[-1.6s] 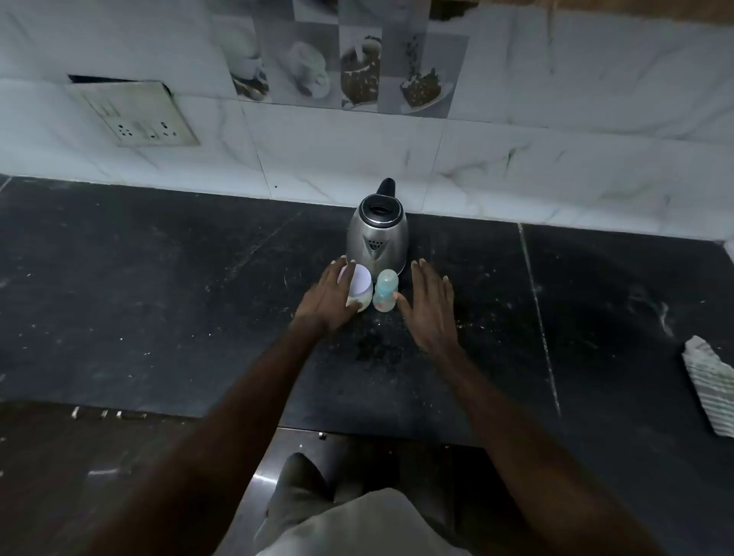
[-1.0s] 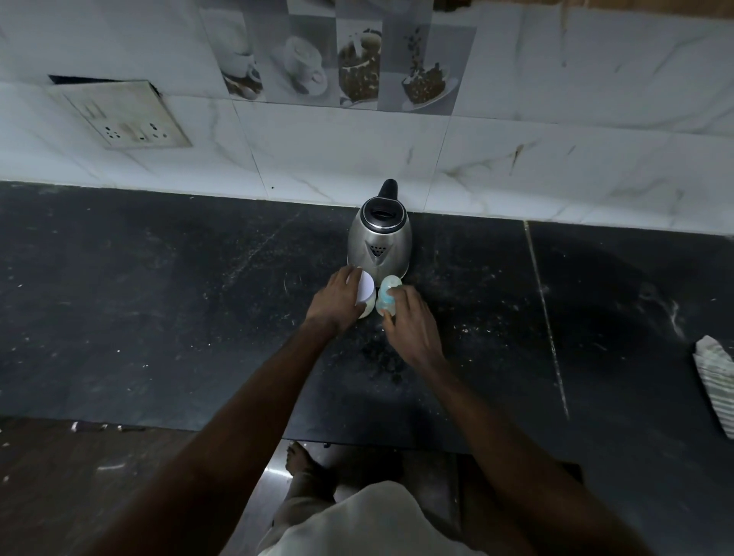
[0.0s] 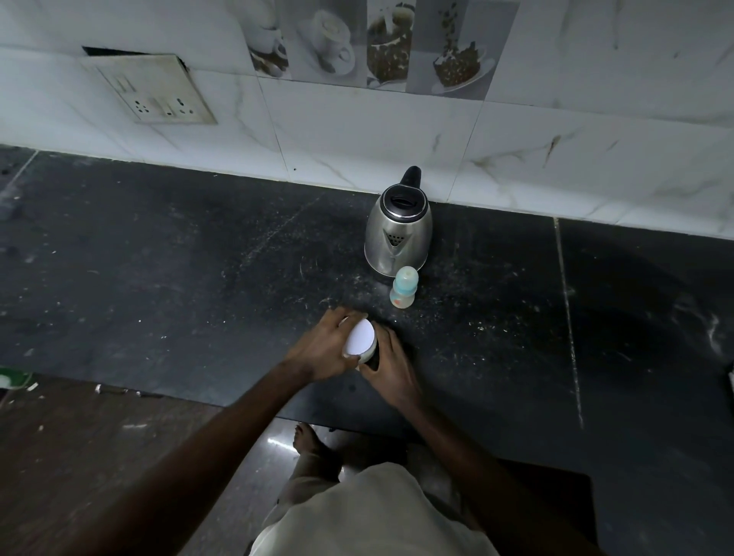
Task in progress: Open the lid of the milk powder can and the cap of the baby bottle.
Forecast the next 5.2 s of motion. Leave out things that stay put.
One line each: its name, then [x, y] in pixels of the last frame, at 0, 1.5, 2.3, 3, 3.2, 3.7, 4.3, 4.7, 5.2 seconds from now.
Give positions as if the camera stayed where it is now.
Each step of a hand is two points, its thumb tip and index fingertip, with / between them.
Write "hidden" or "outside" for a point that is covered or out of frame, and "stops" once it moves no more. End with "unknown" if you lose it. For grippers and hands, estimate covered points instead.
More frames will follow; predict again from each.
round lavender lid: [360, 337] [364, 335] [364, 335] [360, 334] [361, 333] [365, 328] [370, 333] [372, 329] [356, 313]
clear baby bottle: [401, 297] [401, 294] [420, 349] stops
clear bottle cap: [407, 277] [407, 277] [427, 338] stops
blue ring with nipple: [405, 287] [404, 286] [423, 345] stops
left hand: [358, 360]/[359, 314] [380, 351]/[364, 303] [369, 354]/[358, 307] [361, 355]/[353, 309] [361, 358]/[356, 312] [374, 346]/[347, 324] [369, 353]/[375, 310] [376, 347]/[376, 307] [376, 307]/[340, 312]
right hand: [359, 365]/[374, 324] [393, 299]/[423, 263] [411, 355]/[438, 324] [343, 366]/[376, 314] [344, 359]/[375, 318] [344, 353]/[383, 319] [356, 345]/[382, 318] [356, 343]/[381, 318] [341, 354]/[377, 316]

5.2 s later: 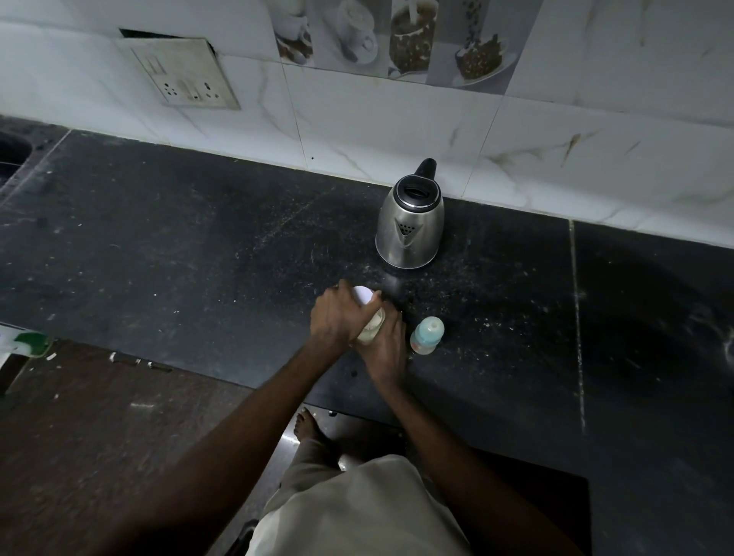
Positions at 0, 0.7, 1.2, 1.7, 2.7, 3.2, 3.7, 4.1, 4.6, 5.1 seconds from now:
round lavender lid: [362, 297] [326, 326] stops
clear bottle cap: [431, 328] [430, 328] [430, 327] [425, 325] [425, 327] [424, 327] [424, 328] [423, 328] [454, 326] [466, 337]
left hand: [382, 292]/[347, 296] [339, 336]/[312, 340] [421, 350]/[417, 323] [427, 341]/[424, 322] [431, 344]/[421, 320] [432, 344]/[423, 321] [432, 346]/[420, 324] [425, 343]/[419, 325] [433, 342]/[421, 326] [431, 343]/[423, 320]
right hand: [345, 338]/[383, 304] [409, 342]/[406, 305] [421, 342]/[435, 311] [420, 345]/[427, 314] [421, 346]/[423, 304] [422, 348]/[422, 305] [432, 345]/[421, 312] [418, 342]/[420, 307] [449, 340]/[449, 309] [458, 351]/[475, 325]

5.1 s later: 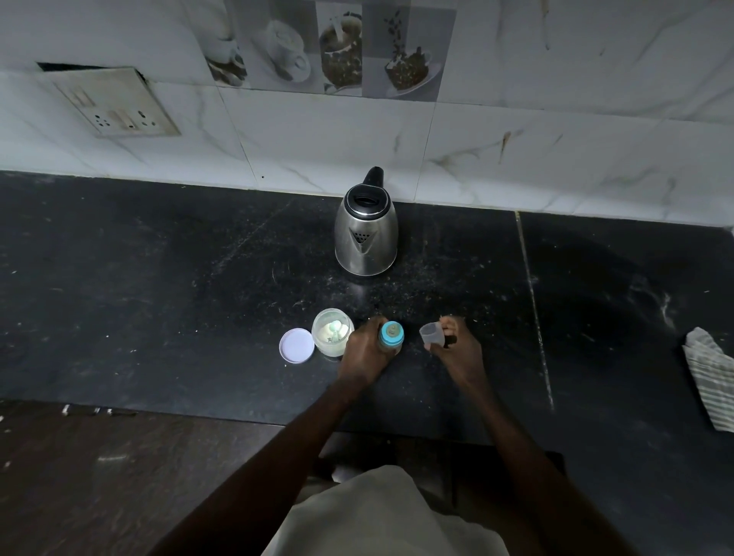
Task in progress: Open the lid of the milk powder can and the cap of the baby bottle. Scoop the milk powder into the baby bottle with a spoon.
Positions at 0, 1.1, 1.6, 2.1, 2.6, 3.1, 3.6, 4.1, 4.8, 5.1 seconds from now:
blue ring with nipple: [392, 332] [388, 331] [389, 331] [392, 332] [388, 332] [391, 330] [459, 317] [453, 345] stops
left hand: [400, 346]/[388, 324] [394, 343]/[390, 327] [397, 345]/[387, 325] [402, 348]/[387, 323] [394, 348]/[386, 324] [396, 346]/[386, 324] [395, 348]/[387, 324] [392, 346]/[393, 328] [337, 349]/[323, 297] [340, 357]/[319, 310]
right hand: [427, 349]/[440, 322] [383, 349]/[389, 325] [391, 347]/[390, 313] [404, 343]/[390, 315] [391, 340]/[387, 305] [389, 344]/[381, 303] [455, 330]/[460, 310] [456, 361]/[457, 339] [433, 313]/[425, 290] [359, 328]/[350, 320]

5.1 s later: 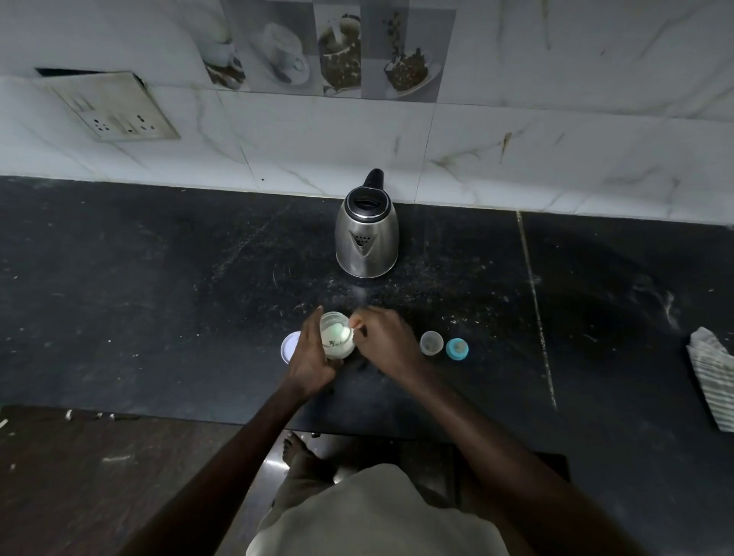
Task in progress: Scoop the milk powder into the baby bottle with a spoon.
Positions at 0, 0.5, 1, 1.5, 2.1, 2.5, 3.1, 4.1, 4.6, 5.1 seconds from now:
clear milk powder jar: [336, 336] [345, 320] [346, 317] [349, 324] [349, 325] [351, 324] [353, 320] [346, 320] [340, 328] [338, 328]
small pale green spoon: [343, 331] [345, 317] hidden hidden [359, 325] [363, 326] [363, 324] [376, 316] [407, 326] [406, 330]
left hand: [341, 360]/[321, 314] [348, 343]/[338, 309] [356, 336]/[342, 299] [352, 347]/[348, 307] [350, 348]/[340, 305] [355, 346]/[338, 303] [356, 340]/[339, 299] [358, 339]/[334, 303] [358, 349]/[322, 302] [401, 353]/[384, 310]
right hand: [361, 331]/[351, 324] [344, 340]/[344, 348] [355, 330]/[353, 323] [363, 357]/[359, 353] [371, 329]/[366, 327] [384, 337]/[381, 342] [387, 332]/[378, 336] [386, 325]/[385, 320] [418, 334]/[417, 331] [417, 339]/[415, 333]

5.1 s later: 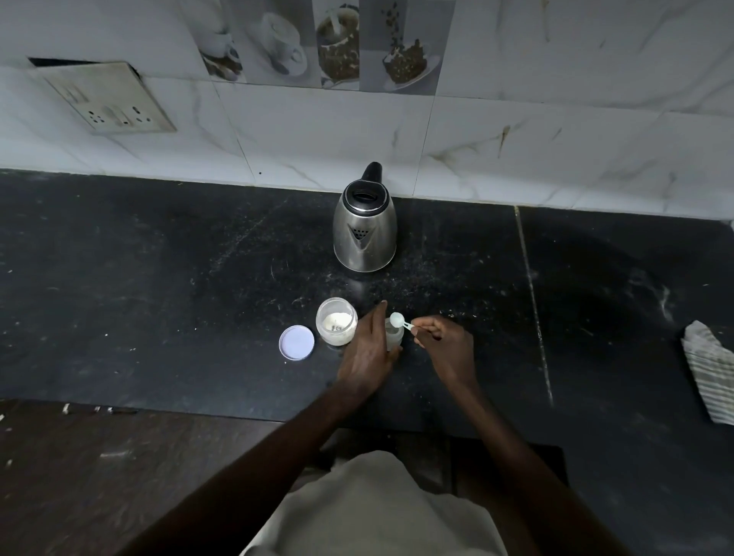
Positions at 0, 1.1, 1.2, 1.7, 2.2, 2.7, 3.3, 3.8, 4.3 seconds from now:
small pale green spoon: [404, 323] [399, 327] [398, 329] [397, 330] [397, 328] [399, 326] [402, 323] [399, 303] [343, 310]
left hand: [398, 346]/[382, 303] [399, 338]/[377, 300] [398, 338]/[377, 300] [398, 340]/[378, 301] [398, 339]/[379, 303] [398, 339]/[380, 305] [396, 341]/[382, 307] [382, 325]/[374, 295] [339, 331]/[323, 299]
right hand: [414, 332]/[413, 326] [417, 340]/[409, 327] [417, 343]/[408, 329] [414, 344]/[408, 333] [414, 344]/[408, 333] [417, 341]/[409, 330] [417, 334]/[413, 325] [410, 310]/[411, 305] [353, 315]/[344, 310]

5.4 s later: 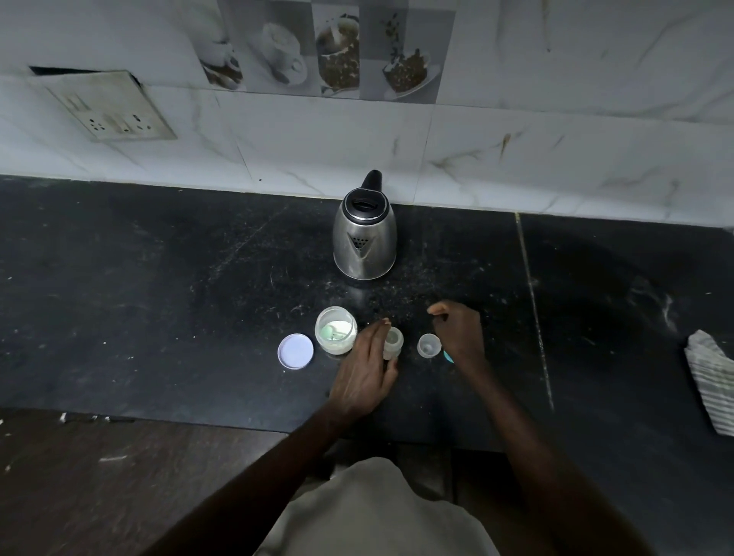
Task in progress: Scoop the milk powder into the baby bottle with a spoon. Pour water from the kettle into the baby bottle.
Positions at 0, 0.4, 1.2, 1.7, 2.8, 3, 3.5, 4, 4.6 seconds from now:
steel electric kettle: [365, 233] [365, 233] [364, 234] [369, 219] [398, 272] stops
right hand: [443, 322]/[431, 314] [398, 195]/[396, 217] [362, 163]/[366, 188] [376, 146]/[370, 171] [410, 207]/[400, 229] [402, 209]/[398, 242] [401, 211]/[396, 242] [401, 215]/[398, 245] [398, 217]/[398, 246]

